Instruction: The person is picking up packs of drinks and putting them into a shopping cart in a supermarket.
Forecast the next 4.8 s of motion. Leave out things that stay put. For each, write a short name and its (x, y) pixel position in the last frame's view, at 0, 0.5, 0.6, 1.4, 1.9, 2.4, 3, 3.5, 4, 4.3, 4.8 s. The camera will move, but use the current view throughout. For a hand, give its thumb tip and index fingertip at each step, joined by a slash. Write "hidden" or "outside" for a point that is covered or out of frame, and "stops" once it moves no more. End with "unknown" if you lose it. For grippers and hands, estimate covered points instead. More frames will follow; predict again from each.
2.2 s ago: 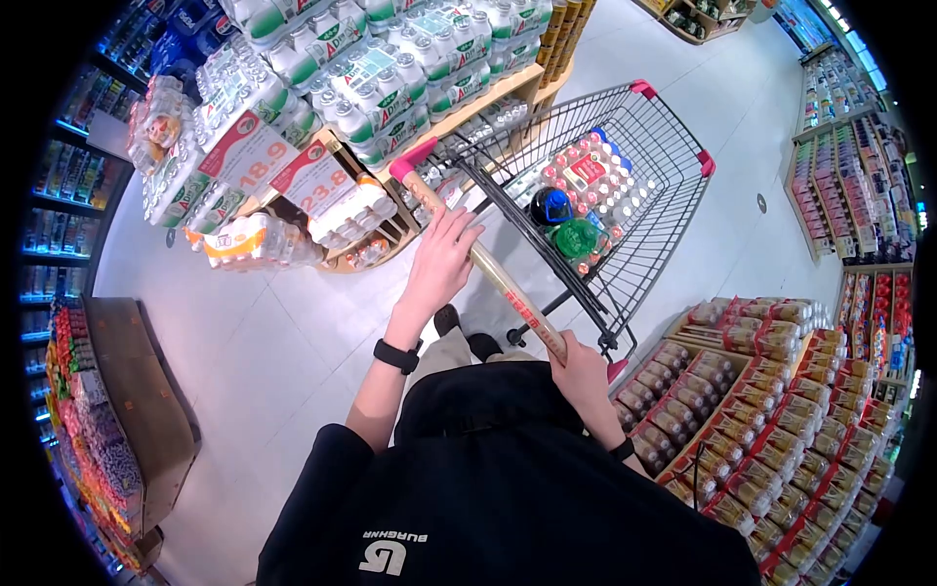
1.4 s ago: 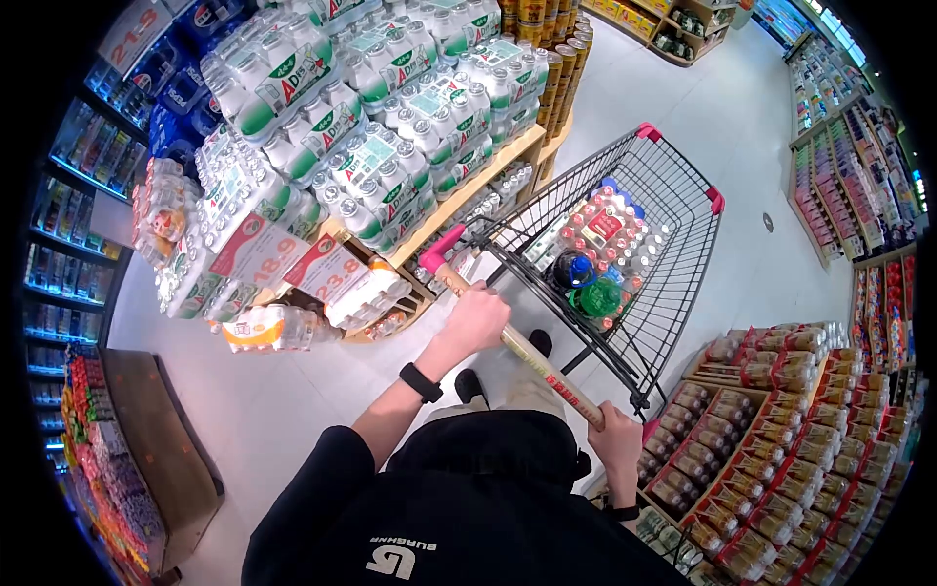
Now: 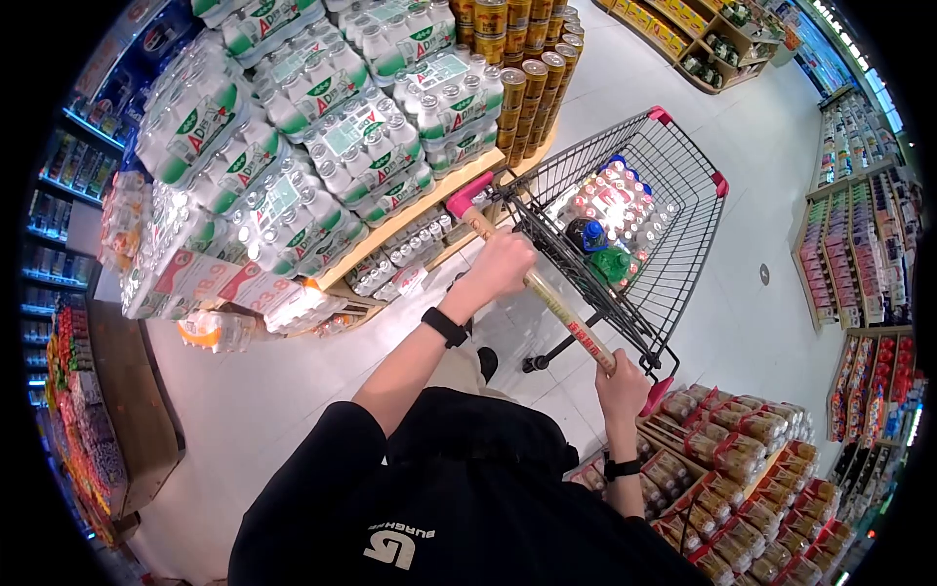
wire shopping cart with pink corners: (612, 234) (643, 169) (645, 159) (683, 122) (687, 111) (672, 93) (674, 72) (672, 43) (662, 41) (655, 16) (655, 16)
left hand: (517, 274)/(518, 271) (546, 247)/(549, 238) (546, 236)/(546, 227) (615, 200)/(610, 193) (645, 180)/(641, 176) (655, 172)/(650, 168) (678, 155)/(666, 151) (667, 106)/(658, 101) outside outside outside
right hand: (602, 364)/(614, 366) (642, 321)/(651, 337) (648, 316)/(657, 330) (704, 261)/(714, 272) (703, 221)/(712, 221) (712, 209)/(718, 208) (710, 186)/(717, 182) (655, 133)/(658, 125) (641, 121)/(652, 118) (628, 47)/(634, 46) outside

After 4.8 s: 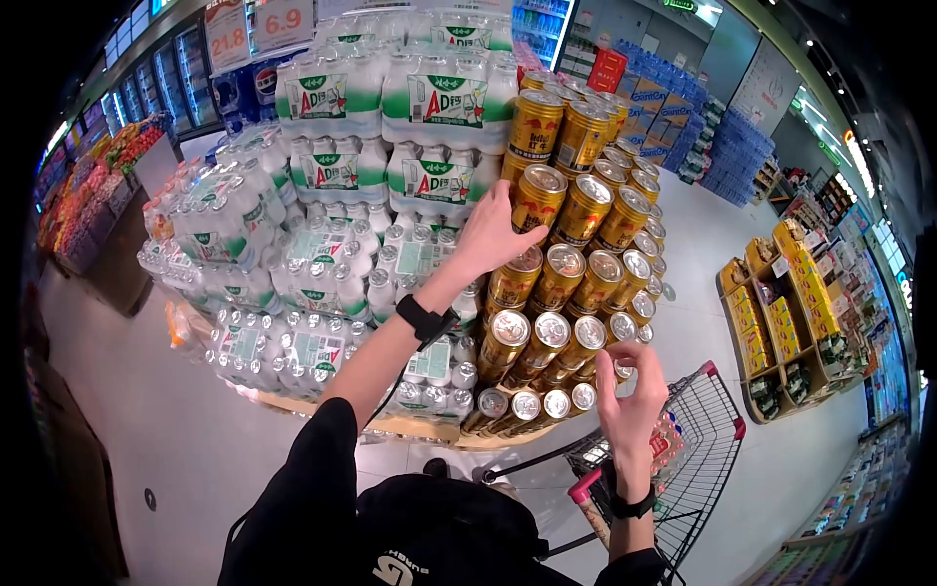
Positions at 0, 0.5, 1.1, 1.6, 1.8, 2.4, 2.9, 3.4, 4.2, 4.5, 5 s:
gold Red Bull can: (537, 199) (541, 194) (512, 198) (532, 303) (553, 321) (563, 383) (558, 390) (506, 354) (478, 336) (486, 314) (480, 310)
left hand: (543, 231)/(508, 184) (556, 219)/(517, 187) (515, 197)/(522, 191) (553, 320)/(540, 279) (574, 347)/(549, 291) (576, 412)/(569, 343) (574, 419)/(568, 350) (527, 363)/(520, 319) (485, 338)/(509, 312) (504, 324)/(515, 293) (507, 326)/(511, 298)
right hand: (602, 357)/(617, 353) (611, 377)/(624, 377) (603, 371)/(616, 360) (520, 360)/(556, 305) (565, 360)/(563, 309) (574, 352)/(535, 338) (572, 358)/(537, 343) (518, 386)/(539, 339) (473, 374)/(514, 317) (476, 365)/(526, 307) (512, 349)/(527, 311)

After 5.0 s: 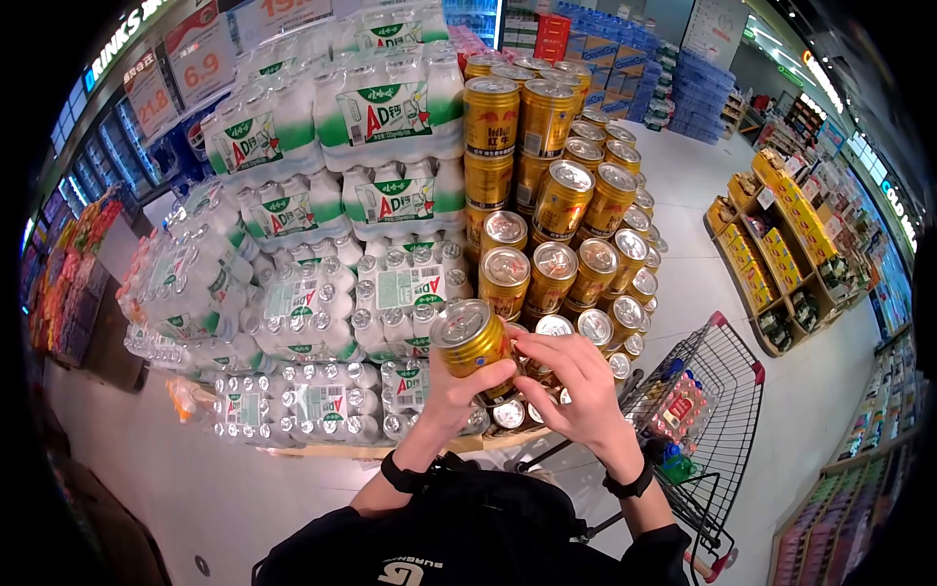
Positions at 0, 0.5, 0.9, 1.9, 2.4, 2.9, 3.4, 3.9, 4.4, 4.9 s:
gold Red Bull can: (474, 347) (462, 230) (480, 189) (507, 193) (507, 203) stops
gold Red Bull can: (490, 117) (490, 117) (490, 117) (490, 117) (490, 117) (491, 110) (494, 108) (443, 87) (440, 288) (454, 367)
gold Red Bull can: (545, 119) (545, 119) (545, 119) (545, 119) (545, 119) (545, 117) (545, 112) (588, 89) (570, 304) (547, 372)
left hand: (506, 362)/(505, 326) (503, 242)/(467, 212) (516, 202)/(472, 179) (541, 217)/(489, 178) (506, 196)/(465, 166) (514, 131)/(456, 88) (521, 129)/(464, 84) (457, 85)/(404, 74) (388, 268)/(473, 248) (446, 386)/(491, 328)
right hand: (517, 382)/(526, 342) (514, 363)/(527, 324) (549, 370)/(562, 337) (546, 377)/(558, 347) (577, 312)/(591, 280) (545, 125)/(583, 87) (527, 135)/(576, 100) (578, 100)/(610, 87) (619, 280)/(543, 260) (585, 352)/(522, 322)

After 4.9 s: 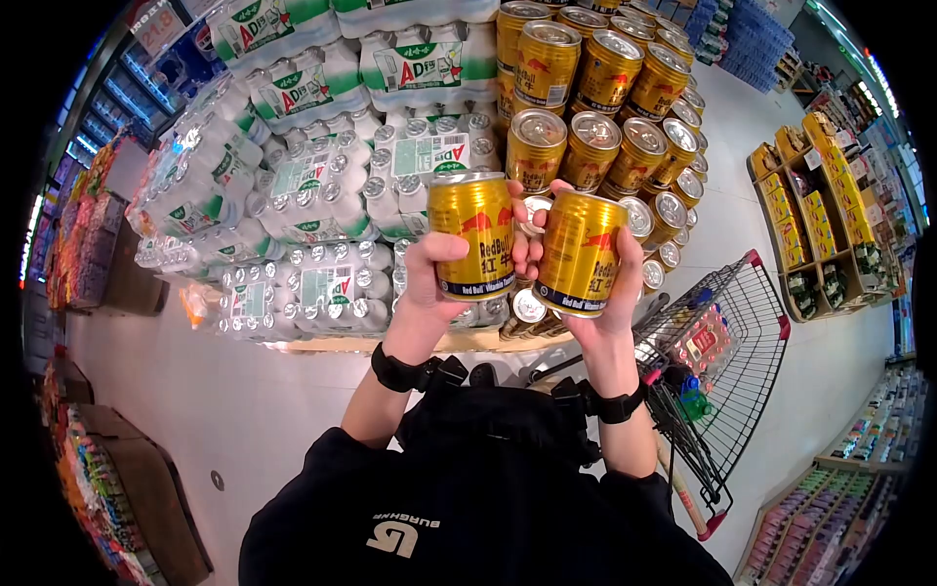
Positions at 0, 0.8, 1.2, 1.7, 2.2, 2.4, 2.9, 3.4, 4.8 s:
gold Red Bull can: (471, 234) (478, 278) (464, 277) (452, 281) (466, 308) (471, 323) (534, 340) (577, 432) (591, 529)
gold Red Bull can: (580, 252) (589, 283) (580, 271) (553, 291) (564, 307) (572, 319) (652, 369) (682, 441) (654, 535)
left hand: (456, 240)/(517, 185) (512, 311)/(480, 222) (453, 277)/(495, 218) (396, 223)/(496, 235) (426, 279)/(506, 256) (429, 288)/(509, 274) (487, 314)/(556, 304) (564, 423)/(603, 396) (617, 538)/(611, 510)
right hand: (629, 223)/(555, 183) (524, 298)/(625, 235) (559, 274)/(598, 211) (593, 261)/(532, 246) (607, 276)/(542, 257) (616, 284)/(546, 266) (696, 352)/(635, 340) (717, 432)/(676, 412) (627, 559)/(671, 521)

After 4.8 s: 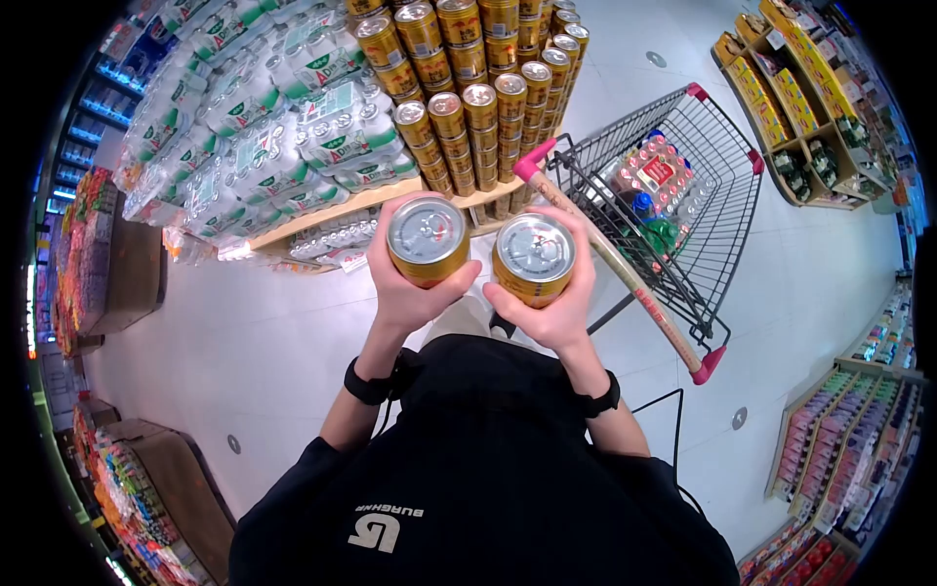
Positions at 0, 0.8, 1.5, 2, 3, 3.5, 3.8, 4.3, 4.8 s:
gold Red Bull can: (429, 243) (402, 330) (446, 382) (646, 388) (784, 282) (762, 179) (724, 140) (686, 126) (669, 137)
gold Red Bull can: (533, 259) (543, 370) (531, 414) (672, 447) (807, 345) (811, 207) (760, 146) (698, 143) (679, 151)
left hand: (474, 264)/(437, 203) (437, 363)/(413, 306) (466, 414)/(453, 365) (670, 430)/(676, 374) (808, 282)/(794, 262) (785, 183)/(763, 166) (743, 143)/(721, 125) (698, 133)/(687, 116) (674, 141)/(672, 126)
right hand: (487, 287)/(535, 213) (510, 374)/(552, 336) (500, 420)/(542, 379) (656, 451)/(683, 416) (808, 344)/(810, 322) (805, 207)/(808, 193) (753, 149)/(758, 135) (698, 153)/(699, 136) (680, 160)/(680, 144)

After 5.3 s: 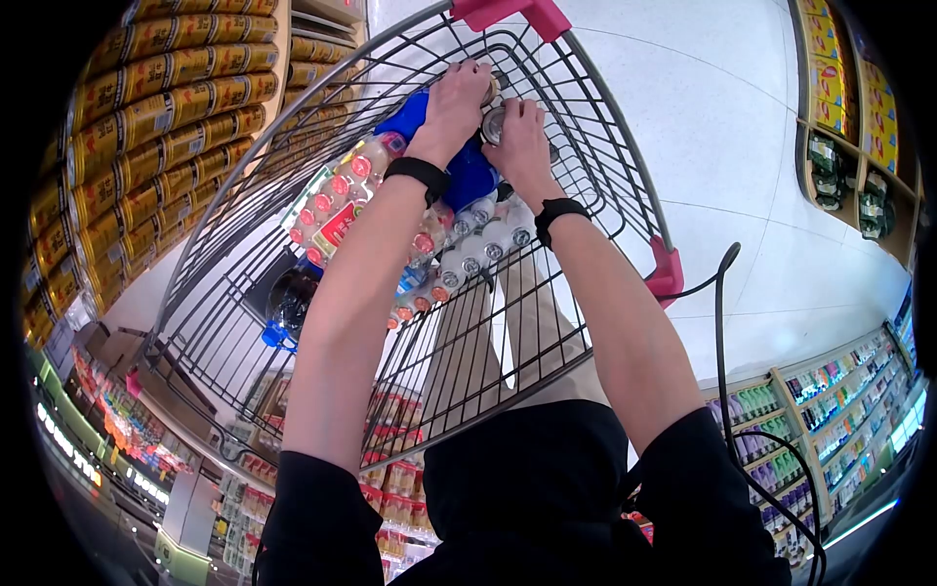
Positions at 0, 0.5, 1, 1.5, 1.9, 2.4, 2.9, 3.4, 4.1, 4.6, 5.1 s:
wire shopping cart with pink corners: (398, 242) (398, 242) (398, 242) (398, 242) (350, 268) (358, 261) (353, 269) (331, 284) (347, 291) (351, 293) (357, 264)
gold Red Bull can: (486, 91) (478, 87) (467, 95) (467, 95) (467, 95) (467, 95) (467, 95) (467, 95) (467, 95) hidden hidden
gold Red Bull can: (496, 126) (493, 121) (490, 129) (485, 146) (485, 146) (485, 146) (485, 146) (485, 146) (485, 146) hidden hidden
left hand: (475, 101)/(485, 74) (465, 101)/(469, 77) (465, 325)/(445, 282) (376, 528)/(343, 506) (235, 477)/(212, 475) (253, 467)/(230, 454) (274, 488)/(274, 486) (253, 480)/(241, 475) (218, 439)/(196, 416) (230, 453)/(208, 424) (251, 466)/(226, 435)
right hand: (490, 148)/(506, 108) (510, 141)/(506, 104) (483, 136)/(517, 114) (408, 470)/(403, 432) (368, 495)/(360, 482) (378, 491)/(376, 484) (376, 487)/(376, 476) (327, 499)/(330, 488) (295, 495)/(299, 498) (315, 501)/(319, 501) (354, 497)/(353, 500)

